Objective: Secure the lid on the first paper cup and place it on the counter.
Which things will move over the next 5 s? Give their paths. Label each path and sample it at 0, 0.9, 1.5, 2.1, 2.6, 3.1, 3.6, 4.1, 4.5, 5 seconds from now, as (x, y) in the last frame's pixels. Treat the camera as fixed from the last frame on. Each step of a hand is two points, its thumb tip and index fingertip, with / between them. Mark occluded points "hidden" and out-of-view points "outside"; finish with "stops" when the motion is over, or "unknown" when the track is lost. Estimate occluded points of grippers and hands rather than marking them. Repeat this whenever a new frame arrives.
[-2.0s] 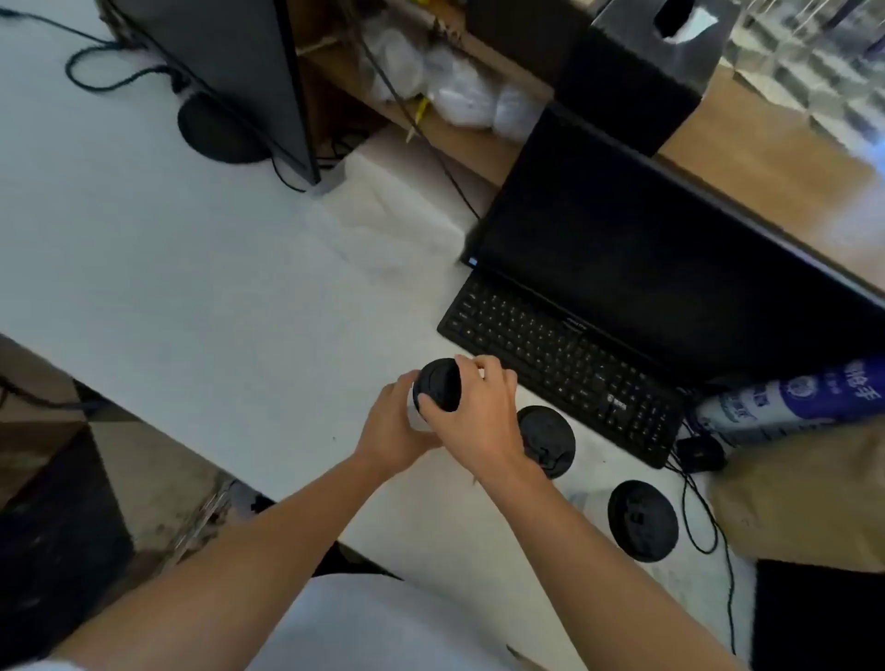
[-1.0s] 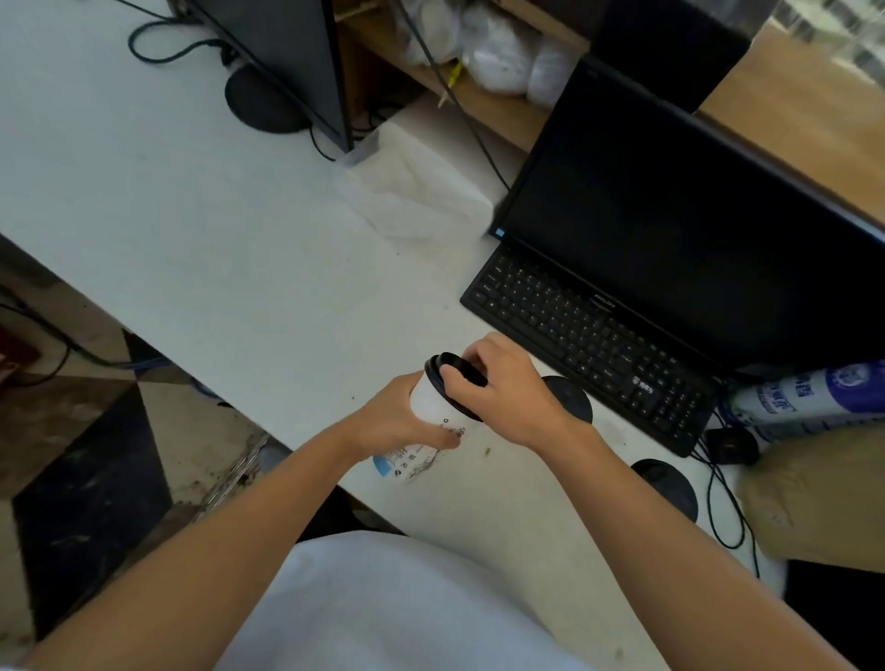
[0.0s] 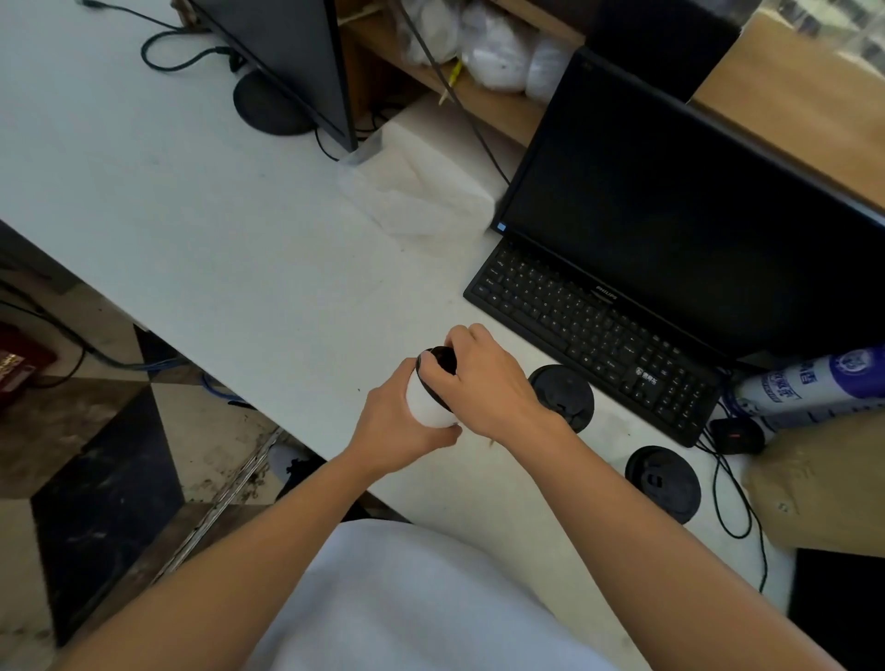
white paper cup with black lid: (431, 392) (396, 453) (430, 403) (417, 414) (435, 372) (436, 371) (427, 371) (428, 373) (437, 377) (437, 380)
left hand: (463, 430)/(441, 367) (406, 484)/(448, 465) (454, 445)/(452, 383) (432, 456)/(459, 417) (438, 414)/(438, 348) (420, 404)/(425, 349) (395, 349)/(418, 345) (393, 350)/(424, 353) (401, 354)/(430, 354) (397, 358)/(421, 356)
right hand: (426, 349)/(449, 359) (409, 393)/(411, 381) (436, 366)/(453, 363) (425, 380)/(424, 356) (427, 378)/(457, 326) (434, 393)/(462, 341) (457, 368)/(461, 375) (466, 364)/(435, 403) (473, 367)/(444, 396) (474, 366)/(445, 391)

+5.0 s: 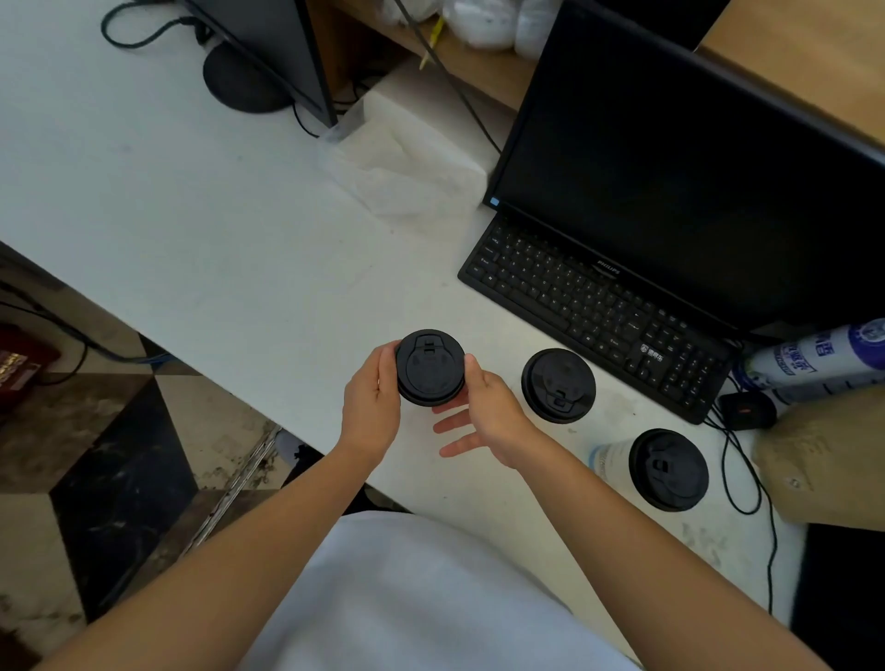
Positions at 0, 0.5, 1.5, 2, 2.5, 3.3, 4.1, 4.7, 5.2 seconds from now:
white paper cup with black lid: (430, 369) (430, 370) (435, 359) (435, 355) (430, 356) (430, 354) (420, 358) (434, 345) (430, 342)
left hand: (386, 350)/(412, 346) (386, 348)/(407, 341) (395, 336)/(400, 360) (401, 322)/(416, 336) (397, 324)/(412, 333) (399, 321)/(410, 325) (381, 349)/(392, 318) (394, 333)/(415, 319) (389, 322)/(410, 309)
right hand: (468, 354)/(440, 380) (470, 355)/(455, 379) (474, 341)/(448, 344) (477, 340)/(453, 341) (474, 343)/(449, 343) (475, 343)/(449, 347) (462, 347)/(440, 368) stops

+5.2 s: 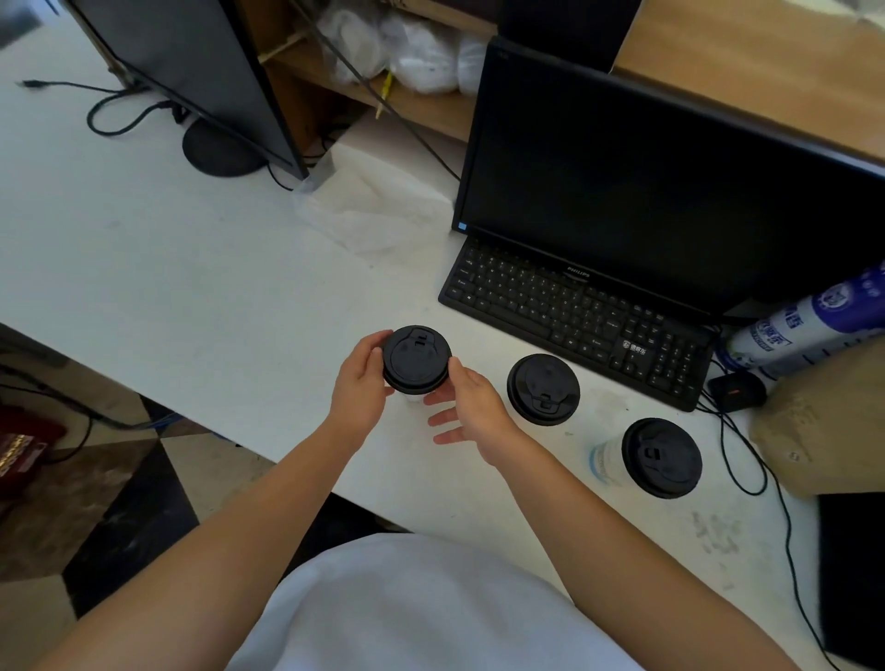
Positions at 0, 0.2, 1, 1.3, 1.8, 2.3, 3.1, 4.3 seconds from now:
white paper cup with black lid: (416, 364) (423, 358) (406, 340) (386, 328) (435, 268) (476, 285) (390, 322) (435, 322)
left hand: (374, 350)/(393, 335) (363, 349)/(376, 336) (378, 387)/(375, 356) (360, 410)/(336, 374) (360, 404)/(331, 368) (360, 403)/(330, 369) (359, 401)/(330, 367) (435, 369)/(413, 314)
right hand: (455, 358)/(433, 382) (459, 388)/(455, 367) (396, 381)/(412, 330) (390, 368)/(398, 306) (433, 296)/(396, 257) (444, 343)/(441, 312) (408, 363)/(377, 287) (402, 364)/(448, 301)

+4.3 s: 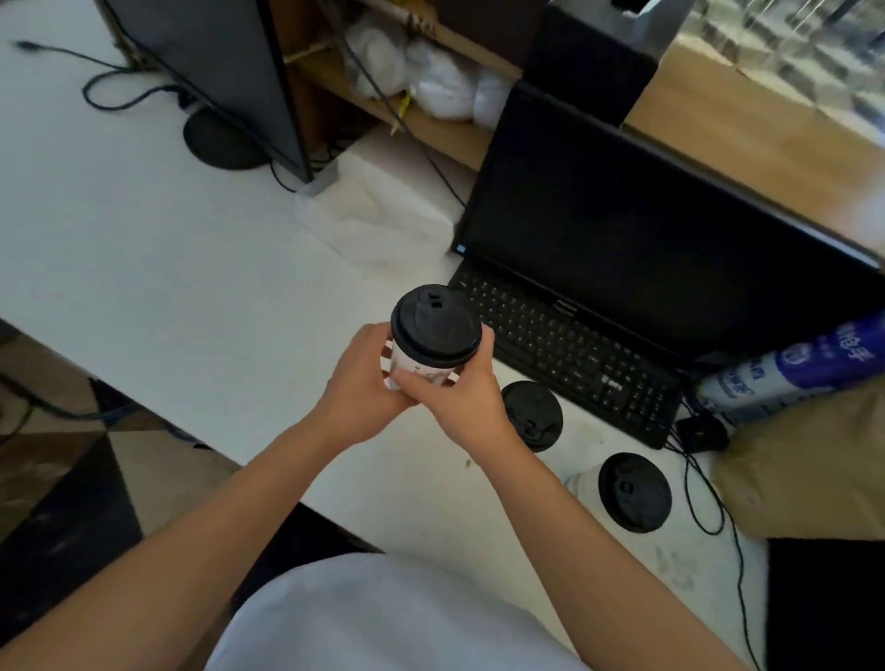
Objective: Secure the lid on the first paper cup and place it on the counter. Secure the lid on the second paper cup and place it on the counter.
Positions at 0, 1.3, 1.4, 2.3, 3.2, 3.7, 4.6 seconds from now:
white paper cup with black lid: (433, 340) (815, 41) (812, 48) (783, 69) (791, 78) stops
white paper cup with black lid: (530, 416) (530, 416) (530, 416) (530, 416) (530, 416) (507, 418) (436, 469)
left hand: (429, 387)/(412, 330) (789, 98)/(792, 47) (790, 102)/(793, 54) (753, 119)/(749, 57) (564, 347)/(591, 304) (490, 458)/(478, 396) (436, 520)/(470, 505)
right hand: (398, 378)/(449, 321) (779, 69)/(848, 13) (776, 76)/(842, 26) (752, 99)/(821, 63) (580, 355)/(595, 310) (507, 412)/(533, 387) (500, 406)/(483, 429)

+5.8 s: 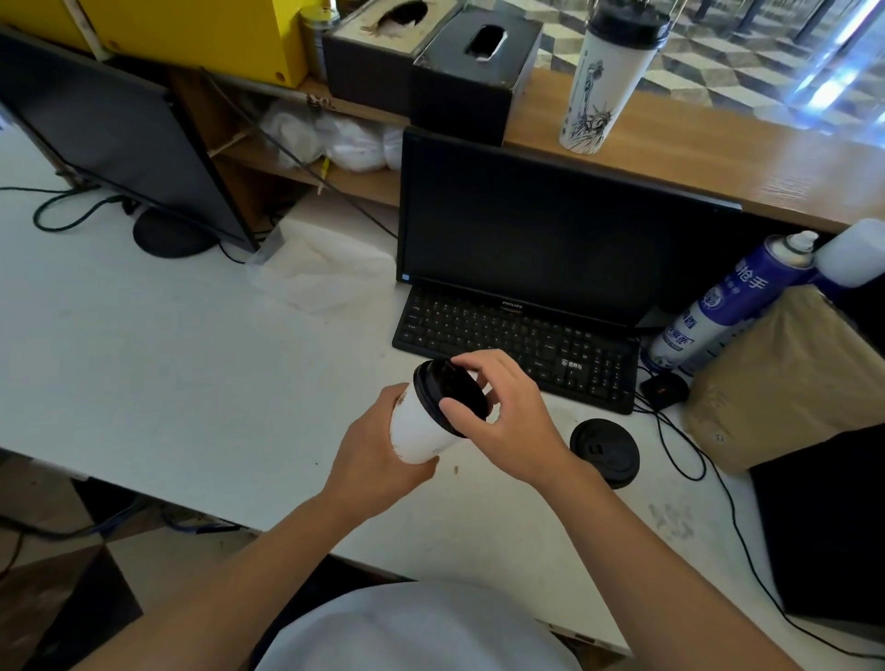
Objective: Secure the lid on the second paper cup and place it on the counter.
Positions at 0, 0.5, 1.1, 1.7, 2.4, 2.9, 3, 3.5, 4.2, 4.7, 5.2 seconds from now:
white paper cup with black lid: (437, 412) (411, 401) (418, 404) (421, 405) (427, 403) (431, 439) (429, 426) (422, 418) (415, 402) (421, 419) (411, 409)
left hand: (441, 454)/(416, 389) (431, 431)/(401, 373) (430, 450)/(404, 385) (424, 464)/(405, 382) (430, 453)/(415, 381) (418, 515)/(436, 460) (430, 501)/(436, 443) (422, 484)/(427, 416) (433, 469)/(427, 400) (422, 492)/(434, 422) (423, 467)/(416, 410)
right hand: (447, 399)/(447, 363) (401, 398)/(432, 363) (423, 417)/(420, 349) (440, 368)/(450, 386) (429, 371)/(458, 387) (435, 439)/(424, 381) (431, 424)/(428, 357) (417, 423)/(433, 374) (427, 411)/(431, 359) (421, 433)/(423, 353) (401, 409)/(423, 347)

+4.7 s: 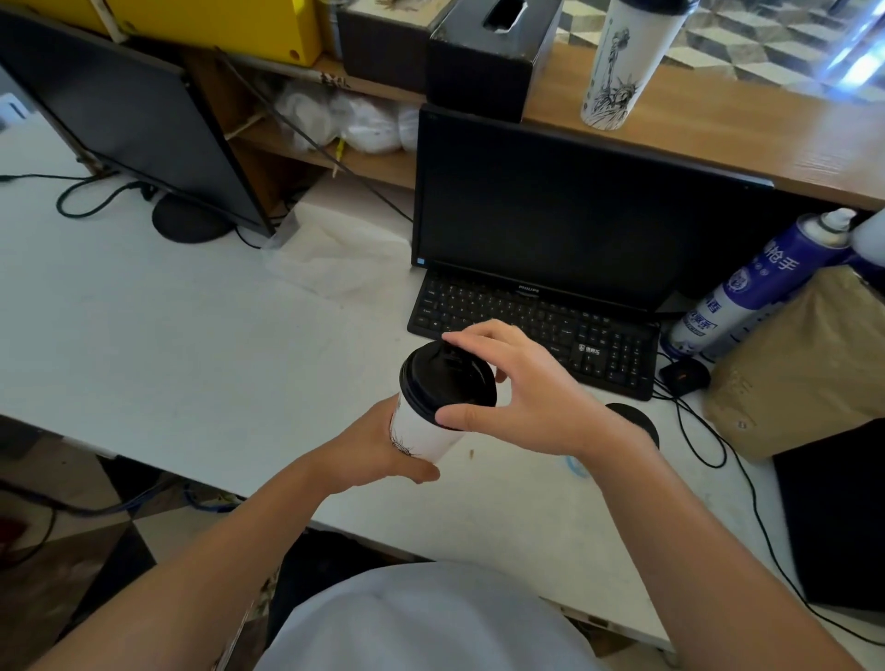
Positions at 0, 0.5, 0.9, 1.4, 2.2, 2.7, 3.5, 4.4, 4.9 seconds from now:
white paper cup with black lid: (437, 401) (427, 391) (429, 386) (433, 420) stops
left hand: (438, 473)/(451, 404) (439, 448)/(433, 392) (447, 435)/(426, 373) (392, 395)/(424, 390) (392, 401)/(418, 400) (396, 404)/(411, 395) (385, 410)/(397, 426) (388, 404)/(397, 412) (392, 409)/(410, 386)
right hand: (438, 412)/(441, 333) (418, 389)/(440, 328) (422, 397)/(454, 324) (425, 436)/(453, 388) (465, 408)/(444, 410) (467, 408)/(446, 407) (463, 408)/(445, 405) (465, 401)/(449, 396) (468, 404)/(447, 411)

